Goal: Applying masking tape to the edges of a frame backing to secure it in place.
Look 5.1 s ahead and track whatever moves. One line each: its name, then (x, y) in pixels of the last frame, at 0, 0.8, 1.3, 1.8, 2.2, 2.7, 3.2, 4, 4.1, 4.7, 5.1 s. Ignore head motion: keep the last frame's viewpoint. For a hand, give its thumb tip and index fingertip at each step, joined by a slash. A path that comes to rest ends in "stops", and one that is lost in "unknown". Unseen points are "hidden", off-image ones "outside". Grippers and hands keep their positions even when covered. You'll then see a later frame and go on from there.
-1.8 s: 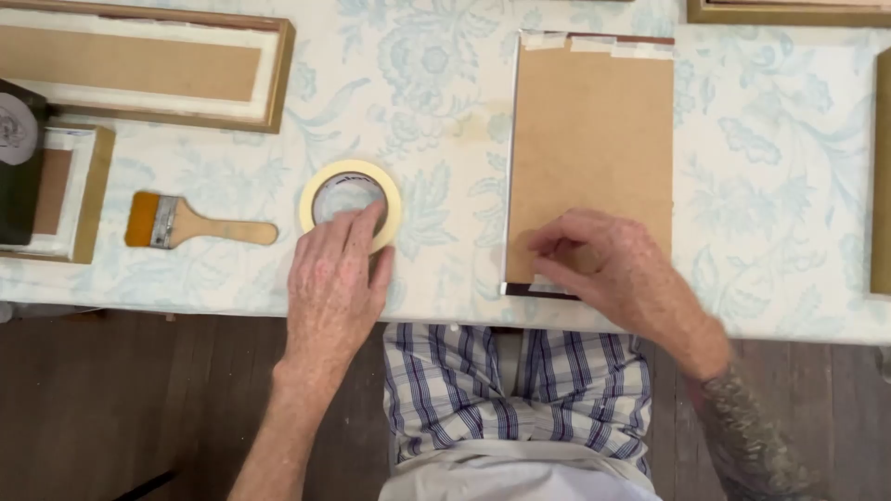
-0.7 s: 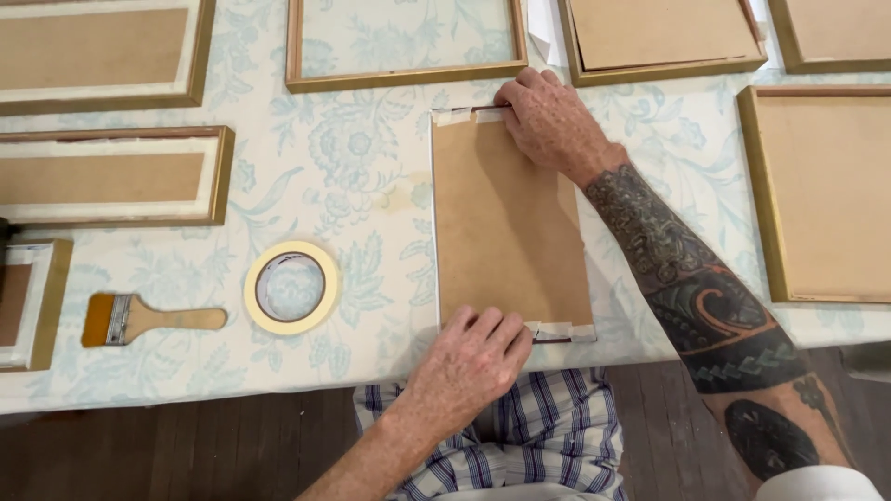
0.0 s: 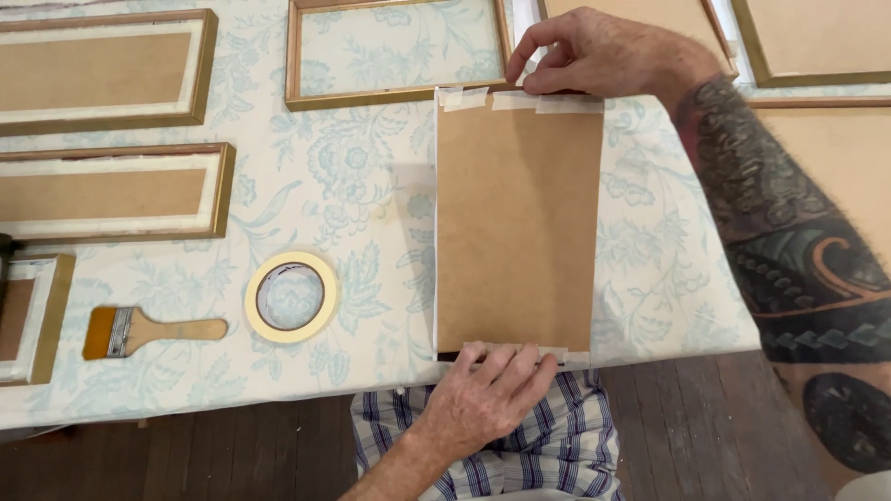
brown backing board with dark red print: (517, 225) (476, 214) (502, 234) (498, 229) (506, 302) (480, 251) (467, 230) stops
roll of masking tape: (291, 296) (291, 296) (291, 296) (291, 296) (291, 296) (291, 296) (291, 296) (304, 308) (300, 310) (322, 306) (323, 310)
left hand: (529, 367)/(548, 359) (376, 319)/(344, 268) (347, 266)/(350, 245) (352, 256)/(345, 233) (426, 424)/(427, 415) (504, 374)/(508, 376) (495, 373)/(468, 323) (330, 338)/(319, 301) (333, 339)/(321, 298) (370, 305)/(382, 292) (372, 299)/(382, 302)
right hand: (525, 83)/(514, 87) (650, 72)/(614, 97) (641, 177)/(640, 194) (644, 176)/(640, 191) (624, 183)/(609, 184) (483, 119)/(464, 135) (484, 131)/(466, 112) (337, 328)/(326, 274) (335, 319)/(327, 283) (401, 297)/(392, 275) (385, 304)/(386, 289)

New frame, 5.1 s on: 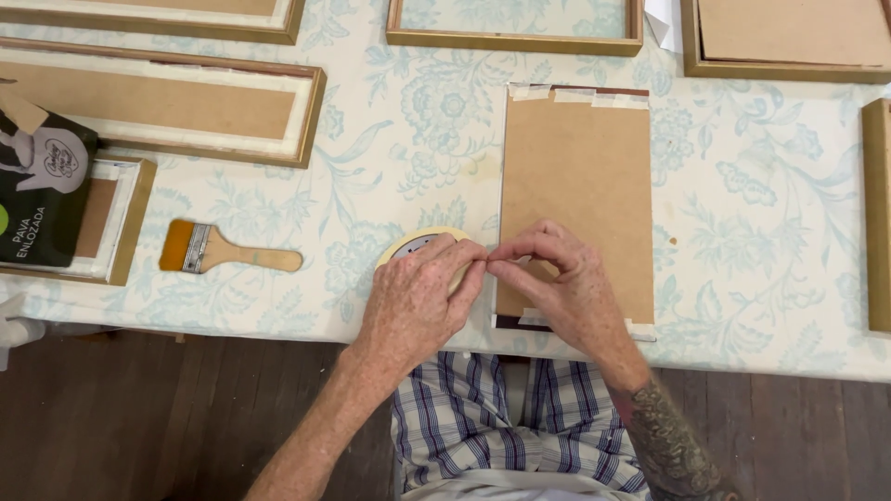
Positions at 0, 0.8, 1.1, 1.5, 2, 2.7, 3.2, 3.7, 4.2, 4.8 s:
roll of masking tape: (423, 264) (405, 244) stops
small piece of masking tape: (490, 260) (551, 304) (534, 314) (526, 314) (516, 310) (514, 308) (509, 312) stops
left hand: (480, 262)/(485, 266) (458, 258)/(460, 240) (463, 269)/(459, 233) (523, 322)/(526, 301) (505, 303)/(520, 299) (511, 310)/(520, 296) (504, 305)/(517, 302) (498, 302)/(512, 300) stops
right hand: (488, 269)/(491, 253) (560, 326)/(553, 292) (542, 330)/(537, 295) (530, 323)/(532, 308) (522, 318)/(523, 306) (521, 315)/(524, 307) (517, 317)/(518, 307) stops

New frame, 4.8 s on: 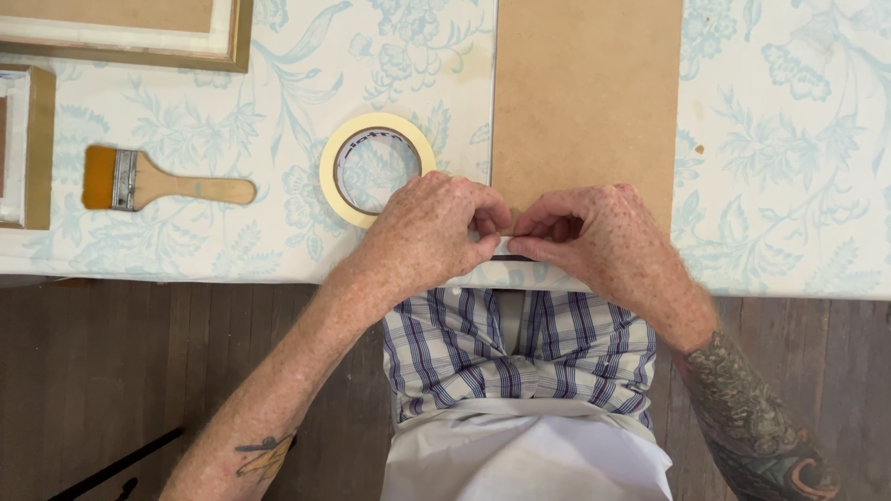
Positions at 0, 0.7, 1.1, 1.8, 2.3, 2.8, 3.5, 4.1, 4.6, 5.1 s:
left hand: (488, 238)/(505, 233) (488, 246)/(505, 231) (491, 243)/(502, 217) (480, 232)/(495, 224) (498, 244)/(489, 244) (498, 237)/(486, 243) (490, 232)/(487, 240) (486, 231)/(489, 233) (486, 226)/(491, 225) (485, 228)/(496, 214)
right hand: (513, 252)/(512, 240) (512, 258)/(509, 239) (515, 255)/(514, 237) (514, 257)/(510, 239) (519, 259)/(507, 245) (519, 256)/(514, 246) (516, 253)/(518, 243) (516, 252)/(517, 241) (519, 253)/(519, 239) (537, 241)/(540, 234)

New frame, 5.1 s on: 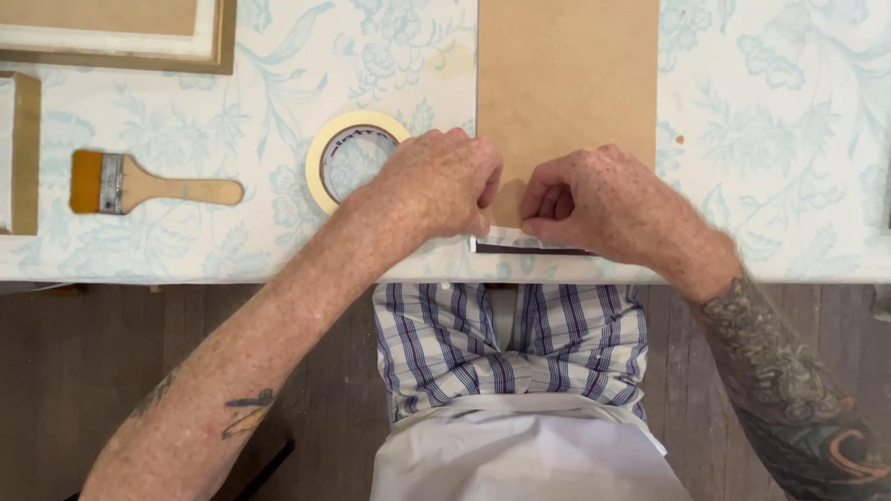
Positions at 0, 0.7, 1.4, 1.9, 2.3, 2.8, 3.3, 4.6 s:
brown backing board with dark red print: (567, 107) (567, 107) (567, 107) (567, 107) (567, 107) (567, 107) (552, 131) (566, 105)
left hand: (472, 222)/(483, 208) (459, 278)/(496, 234) (514, 300)/(499, 250) (589, 342)/(580, 278) (536, 306)/(528, 258) (510, 262)/(502, 232) outside outside
right hand: (524, 233)/(526, 226) (533, 256)/(510, 237) (542, 277)/(518, 244) (655, 27)/(611, 5) outside (678, 253)/(666, 207) (606, 329)/(582, 287) (649, 319)/(666, 260)

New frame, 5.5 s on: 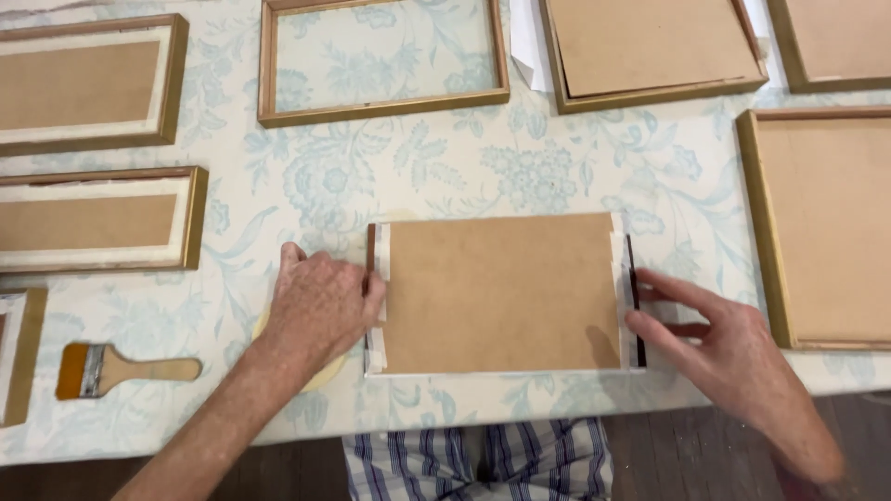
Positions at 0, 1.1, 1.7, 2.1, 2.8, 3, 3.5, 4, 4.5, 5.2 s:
roll of masking tape: (303, 351) (303, 351) (292, 333) (283, 324) (304, 312) (314, 308) (307, 336) (241, 282) (266, 280) (266, 280)
small piece of masking tape: hidden hidden hidden hidden (383, 292) (369, 287) (358, 296) (404, 327) (497, 250) (501, 224)
left hand: (376, 275)/(345, 317) (467, 322)/(459, 253) (344, 369)/(334, 322) (334, 354)/(324, 310) (364, 310)/(370, 296) (369, 301)/(373, 297) (346, 310)/(353, 291) (301, 270)/(294, 253) (423, 273)/(432, 272) (498, 222)/(493, 219)
right hand: (636, 326)/(638, 273) (544, 308)/(530, 241) (352, 356)/(342, 310) (343, 329)/(339, 307) (404, 301)/(392, 274) (372, 309)/(363, 284) (366, 309)/(361, 290) (414, 338)/(406, 324) (521, 257)/(511, 238) (507, 235)/(502, 214)

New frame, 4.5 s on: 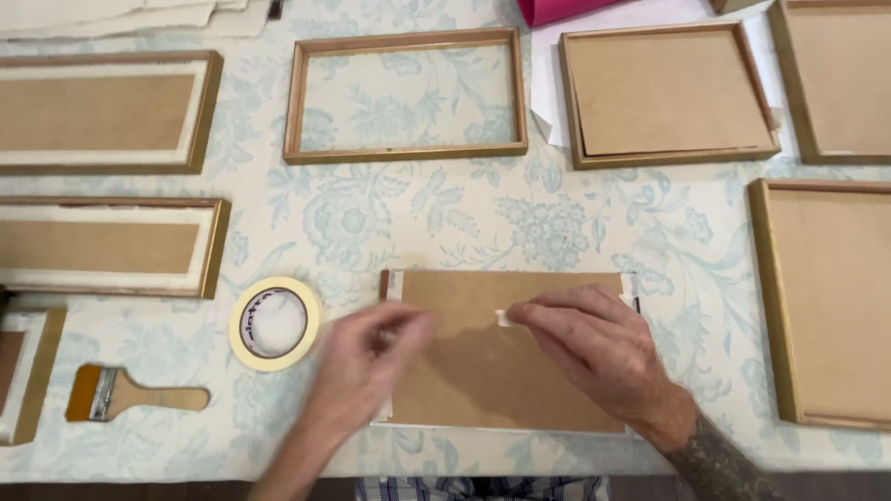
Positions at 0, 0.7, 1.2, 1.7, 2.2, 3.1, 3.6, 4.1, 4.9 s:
small piece of masking tape: (504, 317) (508, 284) (495, 258) (499, 262) (497, 260) (513, 255) (514, 253) stops
left hand: (429, 328)/(437, 324) (505, 282)/(501, 276) (486, 255)/(484, 257) (484, 294)/(490, 278) (460, 318)/(453, 260) (469, 403)/(483, 280) (469, 404)/(477, 292) (484, 287)/(491, 270) (478, 278)/(487, 281)
right hand: (527, 326)/(518, 307) (514, 295)/(510, 274) (505, 264)/(506, 253) (504, 263)/(511, 262) (505, 259)/(512, 261) (527, 260)/(527, 262) (524, 256)/(529, 268) (527, 250)/(533, 266) (524, 253)/(529, 259)

